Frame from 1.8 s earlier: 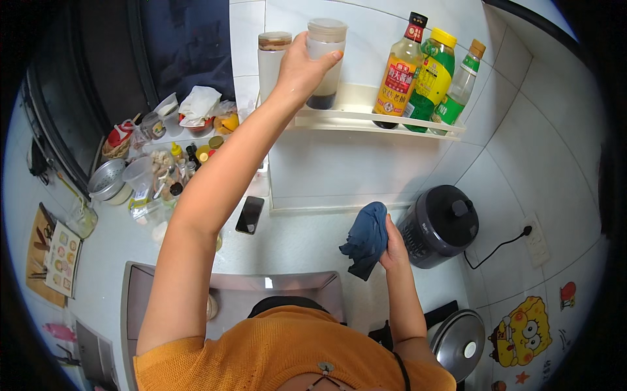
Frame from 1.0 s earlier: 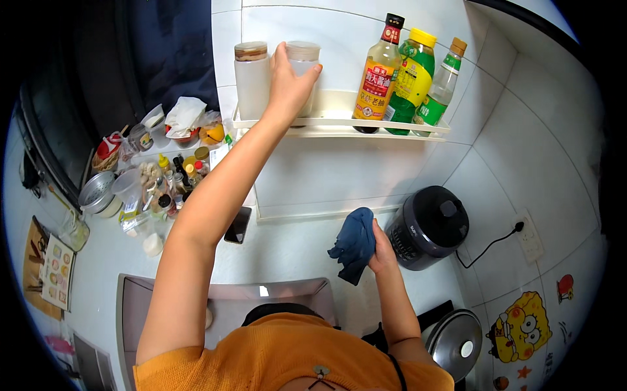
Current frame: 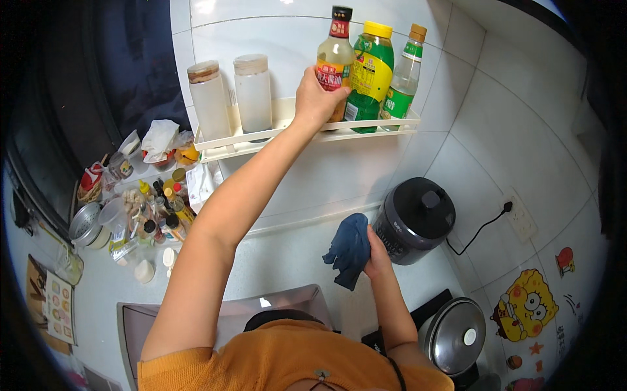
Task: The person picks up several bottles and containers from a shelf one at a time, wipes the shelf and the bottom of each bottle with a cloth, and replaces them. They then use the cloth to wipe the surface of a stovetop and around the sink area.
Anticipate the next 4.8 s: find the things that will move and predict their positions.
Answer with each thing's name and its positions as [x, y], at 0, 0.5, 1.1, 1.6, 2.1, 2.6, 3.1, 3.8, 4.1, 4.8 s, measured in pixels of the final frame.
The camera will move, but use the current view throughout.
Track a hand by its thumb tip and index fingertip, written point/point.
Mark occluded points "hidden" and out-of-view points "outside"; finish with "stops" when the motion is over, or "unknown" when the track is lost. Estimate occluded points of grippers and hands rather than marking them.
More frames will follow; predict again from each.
soy sauce bottle with orange label: [334, 70] [307, 125] [269, 284] [273, 269] [274, 275] [253, 252] [273, 261] [296, 267] [287, 247] [261, 216]
blue cloth: [349, 249] [358, 240] [292, 230] [290, 226] [296, 232] [277, 251] [294, 259] [314, 252] [308, 249] [298, 248]
left hand: [348, 89]/[324, 73] [321, 161]/[304, 106] [263, 306]/[279, 271] [279, 294]/[263, 257] [275, 298]/[279, 267] [258, 270]/[257, 242] [280, 282]/[258, 249] [282, 303]/[292, 270] [284, 279]/[269, 247] [264, 255]/[263, 226]
right hand: [370, 225]/[353, 223] [387, 222]/[366, 216] [290, 250]/[296, 205] [282, 233]/[300, 206] [298, 237]/[290, 218] [276, 272]/[281, 239] [289, 249]/[298, 223] [320, 236]/[314, 219] [307, 229]/[309, 215] [296, 252]/[302, 225]

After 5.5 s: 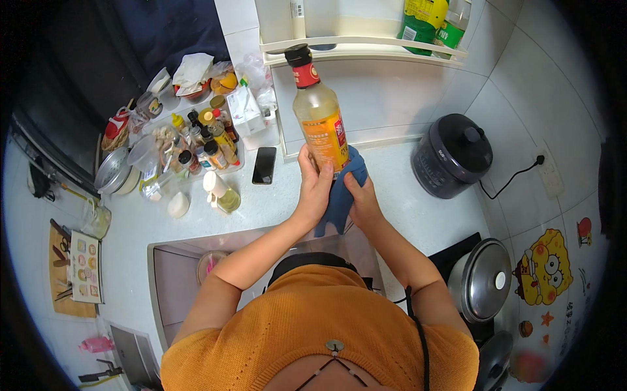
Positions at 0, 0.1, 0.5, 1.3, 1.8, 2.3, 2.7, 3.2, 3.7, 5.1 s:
soy sauce bottle with orange label: [321, 125] [325, 124] [318, 146] [318, 154] [322, 152] [337, 153] [344, 118] [328, 88] [315, 88] [318, 85]
blue cloth: [344, 191] [347, 189] [343, 204] [332, 151] [341, 193] [349, 200] [387, 171] [423, 99] [373, 49] [370, 64]
left hand: [329, 160]/[316, 141] [323, 159]/[319, 144] [288, 86]/[303, 75] [319, 108]/[322, 101] [321, 114]/[320, 102] [341, 125]/[337, 109] [344, 87]/[339, 77] [330, 61]/[325, 56] [324, 68]/[325, 53] [323, 61]/[321, 53]
right hand: [346, 173]/[344, 152] [352, 171]/[345, 152] [359, 181]/[326, 168] [328, 173]/[334, 141] [340, 168]/[338, 149] [357, 168]/[336, 169] [384, 156]/[389, 148] [426, 97]/[426, 77] [377, 39]/[368, 21] [356, 40]/[353, 42]

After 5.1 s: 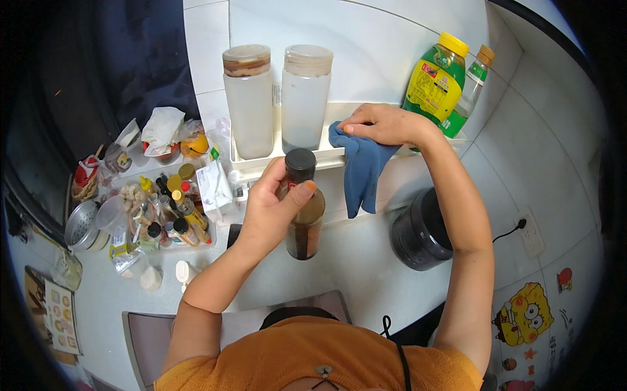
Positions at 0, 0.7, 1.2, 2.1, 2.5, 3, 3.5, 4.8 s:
soy sauce bottle with orange label: [305, 213] [306, 213] [306, 210] [306, 212] [304, 212] [307, 210] [307, 211] [326, 207]
blue cloth: [362, 161] [367, 158] [363, 161] [392, 155] [403, 142] [421, 165] [387, 153] [438, 194]
left hand: [313, 185]/[309, 162] [317, 180]/[314, 165] [316, 181]/[309, 159] [314, 174]/[310, 156] [312, 175]/[307, 157] [315, 174]/[308, 156] [317, 179]/[310, 159] [337, 161]/[328, 135]
right hand: [349, 133]/[344, 130] [357, 133]/[347, 142] [340, 129]/[346, 144] [376, 134]/[380, 133] [404, 122]/[402, 118] [424, 150]/[418, 139] [373, 135]/[363, 138] [449, 169]/[443, 165]

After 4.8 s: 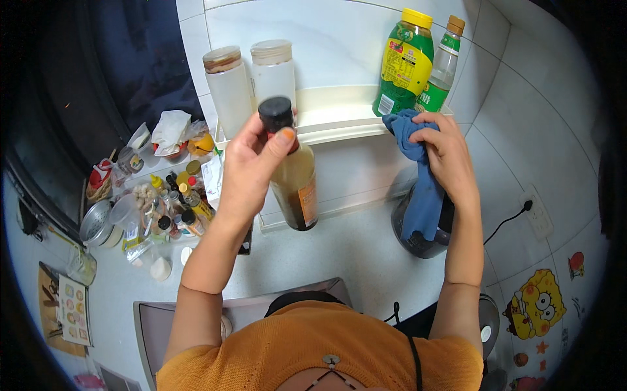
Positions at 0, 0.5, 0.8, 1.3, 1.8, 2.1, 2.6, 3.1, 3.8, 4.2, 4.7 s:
soy sauce bottle with orange label: [293, 176] [352, 73] [332, 47] [325, 62] [320, 68] [334, 62] stops
blue cloth: [418, 166] [420, 178] [415, 176] [410, 178] [415, 182] [418, 185] [426, 159] [413, 149] [440, 133] [452, 140] [385, 125]
green bottle with yellow cap: [404, 66] [404, 66] [404, 66] [404, 66] [404, 66] [404, 66] [404, 66] [404, 63] [431, 26] [360, 84] [313, 111]
left hand: [291, 130]/[291, 113] outside outside outside [328, 2]/outside outside [399, 77]/[368, 56] [418, 77]/[381, 55] [442, 44]/[407, 8] [375, 107]/[329, 53] [331, 144]/[297, 94]
right hand: [428, 141]/[420, 137] [436, 154]/[428, 149] [431, 155]/[424, 150] [425, 157]/[417, 152] [430, 163]/[422, 157] [433, 163]/[426, 158] [434, 127]/[437, 92] [416, 118]/[416, 82] [448, 99]/[444, 49] [458, 108]/[449, 87] [357, 106]/[349, 106]

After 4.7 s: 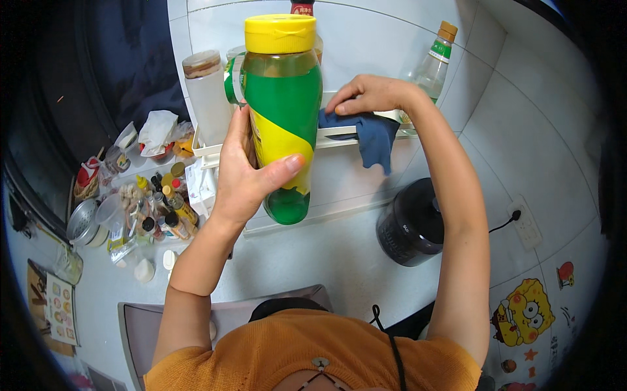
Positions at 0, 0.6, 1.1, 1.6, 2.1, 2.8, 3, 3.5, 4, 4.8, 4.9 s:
blue cloth: [368, 133] [388, 141] [381, 135] [376, 140] [391, 129] [422, 183] [425, 170] [385, 138] [401, 146] [401, 117] [402, 120]
green bottle with yellow cap: [282, 122] [279, 116] [284, 117] [282, 118] [285, 123] [274, 176] [276, 173] stops
left hand: [303, 156]/[274, 101] [300, 152]/[268, 100] [307, 153]/[272, 104] [304, 158]/[271, 107] [307, 160]/[274, 106] [290, 206]/[266, 151] [291, 206]/[269, 151] stops
right hand: [340, 113]/[332, 112] [371, 118]/[381, 111] [358, 120]/[349, 110] [330, 107]/[346, 126] [369, 77]/[385, 90] [458, 146]/[441, 156] [457, 128]/[442, 142] [343, 109]/[367, 123] [360, 115]/[386, 122] [397, 93]/[401, 86] [408, 105]/[411, 95]

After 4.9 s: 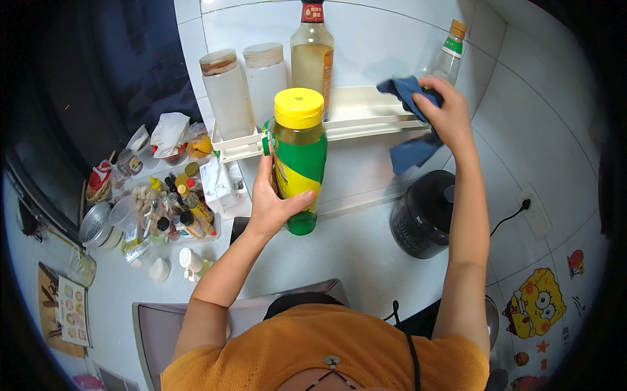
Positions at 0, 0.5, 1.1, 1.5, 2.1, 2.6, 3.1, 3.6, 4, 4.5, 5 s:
blue cloth: [413, 112] [368, 164] [378, 171] [366, 205] [342, 226] [340, 236] [355, 211] [358, 205] [343, 207] [361, 183] [355, 188]
green bottle with yellow cap: [299, 162] [329, 209] [326, 215] [323, 214] [315, 200] [322, 200] [333, 190] [321, 194] [310, 190] [314, 191] [315, 202]
left hand: [314, 193]/[291, 147] [331, 242]/[314, 183] [325, 249]/[313, 187] [322, 244]/[319, 193] [311, 224]/[317, 184] [318, 226]/[321, 180] [336, 222]/[326, 174] [316, 202]/[309, 165] [300, 194]/[296, 162] [314, 202]/[298, 161] [324, 214]/[303, 176]
right hand: [419, 97]/[420, 88] [392, 177]/[377, 162] [392, 177]/[382, 164] [375, 170]/[372, 156] [344, 223]/[346, 206] [345, 229]/[346, 208] [350, 218]/[357, 197] [359, 202]/[365, 180] [344, 203]/[350, 178] [366, 183]/[374, 152] [342, 174]/[356, 141]

